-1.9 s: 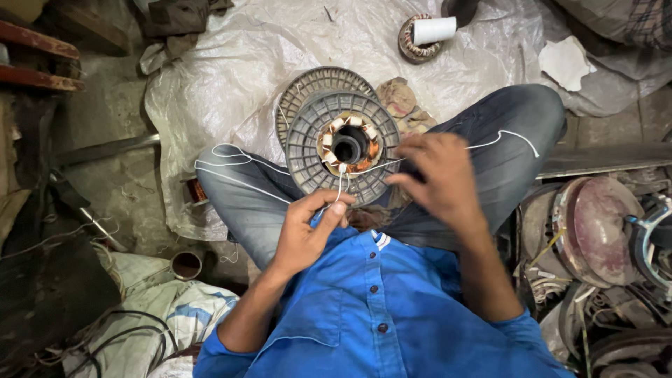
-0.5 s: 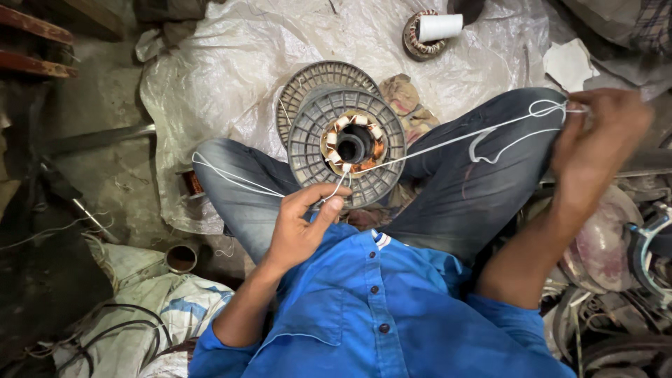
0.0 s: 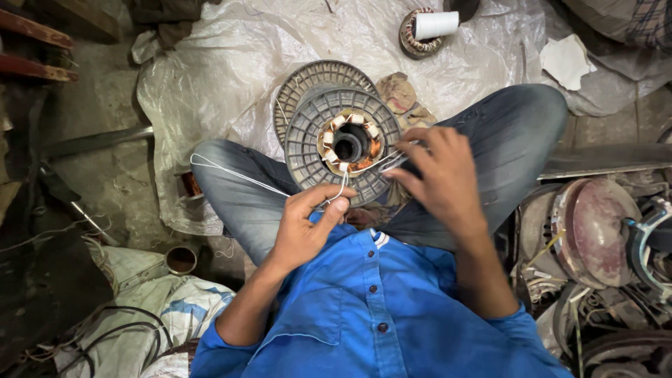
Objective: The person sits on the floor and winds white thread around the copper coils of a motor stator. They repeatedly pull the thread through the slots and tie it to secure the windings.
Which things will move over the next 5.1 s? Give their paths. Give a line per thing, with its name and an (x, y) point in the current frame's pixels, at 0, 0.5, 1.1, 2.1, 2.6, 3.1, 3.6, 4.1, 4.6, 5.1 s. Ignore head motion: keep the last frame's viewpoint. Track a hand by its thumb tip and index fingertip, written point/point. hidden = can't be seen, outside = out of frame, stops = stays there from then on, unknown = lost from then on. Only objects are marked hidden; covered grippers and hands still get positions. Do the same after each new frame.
white thread: (368, 168) (439, 143) (371, 168) (423, 152) (409, 144) (414, 151) (414, 151) (410, 148) (406, 151) (404, 155)
left hand: (346, 200)/(352, 194) (337, 198)/(344, 190) (334, 200)/(345, 195) (317, 198)/(334, 191) (336, 231)/(349, 222) (318, 223)/(317, 209) (353, 206)/(361, 198) (350, 182)/(354, 168) (345, 171)/(347, 159) (352, 181)/(349, 159)
right hand: (390, 176)/(401, 146) (618, 82)/(629, 79) (408, 168)/(417, 165) (530, 121)/(541, 127) (374, 181)/(384, 157) (462, 136)/(467, 135) (344, 201)/(348, 182) (366, 175)/(368, 168) (367, 178)/(370, 171) (354, 187)/(361, 182)

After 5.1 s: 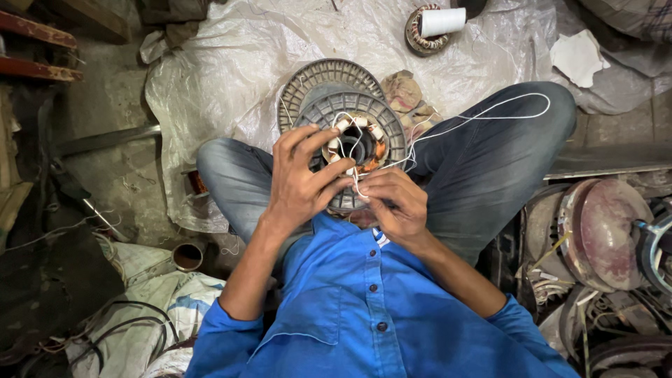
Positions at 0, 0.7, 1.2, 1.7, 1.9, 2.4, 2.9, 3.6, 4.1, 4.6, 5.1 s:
white thread: (404, 158) (405, 153) (348, 150) (345, 152) (339, 148) (341, 146) (346, 137) (380, 164) (450, 138) (442, 153) (412, 172)
left hand: (353, 183)/(349, 162) (346, 177)/(342, 157) (346, 174)/(331, 151) (344, 172)/(330, 153) (344, 171)/(330, 155) (344, 170)/(332, 154) (346, 173)/(345, 164) (346, 172)/(346, 159) stops
right hand: (354, 190)/(361, 185) (355, 186)/(356, 178) (358, 153)/(359, 147) (350, 149)/(355, 144) (348, 151)/(347, 144) (349, 144)/(352, 139) (355, 133)/(358, 120) (377, 182)/(386, 161) (611, 97)/(629, 95) (368, 202)/(379, 188) (339, 218)/(339, 218)

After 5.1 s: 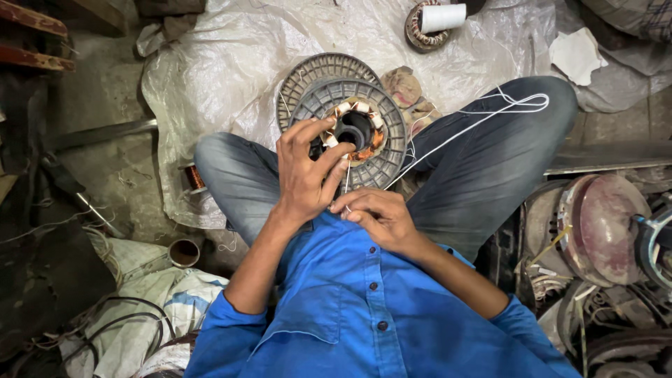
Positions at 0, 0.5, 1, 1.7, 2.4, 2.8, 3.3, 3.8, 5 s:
white thread: (415, 165) (414, 160) (344, 182) (376, 213) (373, 171) (355, 167) (303, 135) (282, 143) (299, 158)
left hand: (347, 162)/(349, 147) (344, 170)/(347, 146) (347, 169)/(347, 146) (354, 213)/(352, 203) (304, 211)/(311, 204) (350, 228)/(341, 197) (201, 153)/(159, 137) (135, 160)/(146, 153) (227, 166)/(235, 161)
right hand: (341, 211)/(341, 211) (348, 208)/(345, 211) (342, 210)/(337, 215) (398, 220)/(400, 213) (444, 140)/(451, 137) (358, 219)/(361, 210) (410, 147)/(418, 143) (413, 136)/(420, 129) (385, 159)/(390, 150)

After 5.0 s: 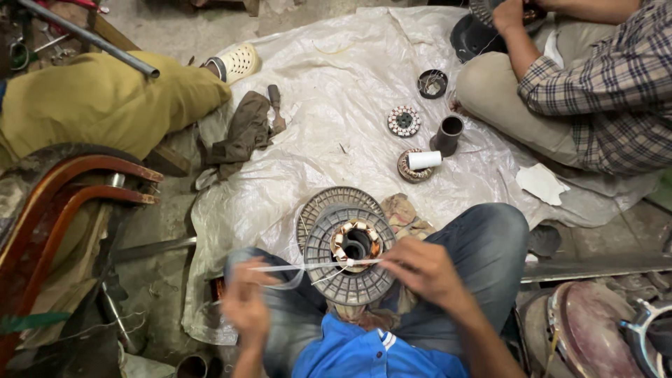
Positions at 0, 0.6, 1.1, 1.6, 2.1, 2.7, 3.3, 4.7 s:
white thread: (315, 266) (326, 268) (339, 273) (352, 289) (404, 316) (359, 277) (356, 293) (362, 294)
left hand: (258, 272)/(265, 268) (285, 272)/(289, 277) (353, 300)/(352, 279) (326, 312)/(333, 310) (376, 341)/(374, 328) (363, 285)/(359, 282) (353, 274)/(341, 243) (352, 254)/(349, 238)
right hand: (384, 266)/(386, 258) (379, 271)/(382, 265) (360, 296)/(360, 287) (406, 249)/(405, 240) (424, 225)/(425, 217) (375, 279)/(369, 270) (376, 253)/(372, 249) (370, 233)/(366, 224)

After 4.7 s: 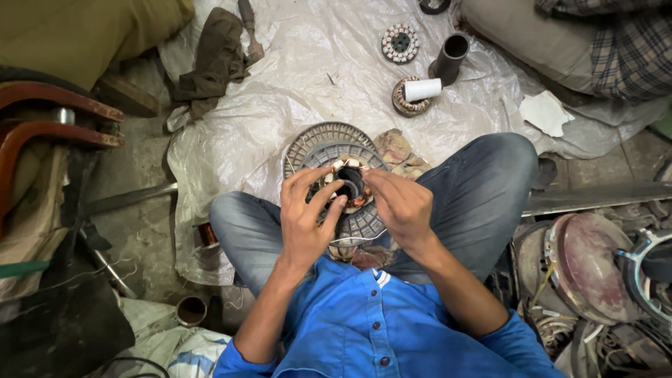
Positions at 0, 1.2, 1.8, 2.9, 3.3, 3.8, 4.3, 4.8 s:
white thread: (355, 239) (349, 226) (355, 238) (354, 243) (355, 236) (342, 247) (331, 224) (365, 204)
left hand: (343, 197)/(340, 179) (326, 215)/(331, 213) (342, 216)/(337, 184) (341, 220)/(337, 192) (341, 225)/(337, 219) (346, 244)/(346, 232) (341, 253)/(352, 253) (342, 236)/(355, 231)
right hand: (363, 174)/(359, 163) (355, 216)/(356, 205) (378, 190)/(381, 188) (358, 202)/(360, 194) (366, 197)/(366, 183) (346, 286)/(331, 275) (379, 254)/(368, 244) (411, 195)/(431, 164)

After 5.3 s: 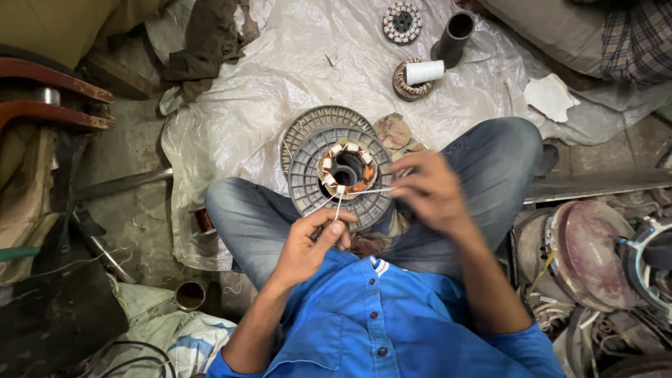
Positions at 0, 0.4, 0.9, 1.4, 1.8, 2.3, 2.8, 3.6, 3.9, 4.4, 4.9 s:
white thread: (362, 192) (401, 174) (424, 166) (397, 186) (430, 166) (402, 178) (364, 198) (401, 171) (385, 182) (415, 168) (394, 182)
left hand: (339, 225)/(353, 221) (341, 226)/(352, 222) (336, 223)/(347, 221) (302, 221)/(305, 222) (324, 239)/(324, 236) (326, 236)/(330, 238) (337, 244)/(339, 245) (337, 243)/(345, 238) (337, 242)/(345, 237) (327, 242)/(337, 235) (324, 239)/(336, 234)
right hand: (396, 192)/(400, 188) (423, 174)/(431, 149) (521, 118)/(535, 110) (417, 185)/(423, 181) (565, 114)/(582, 118) (433, 179)/(433, 175) (381, 204)/(384, 194) (371, 214)/(376, 206) (389, 194)/(397, 176) (511, 127)/(527, 120) (432, 170)/(438, 171)

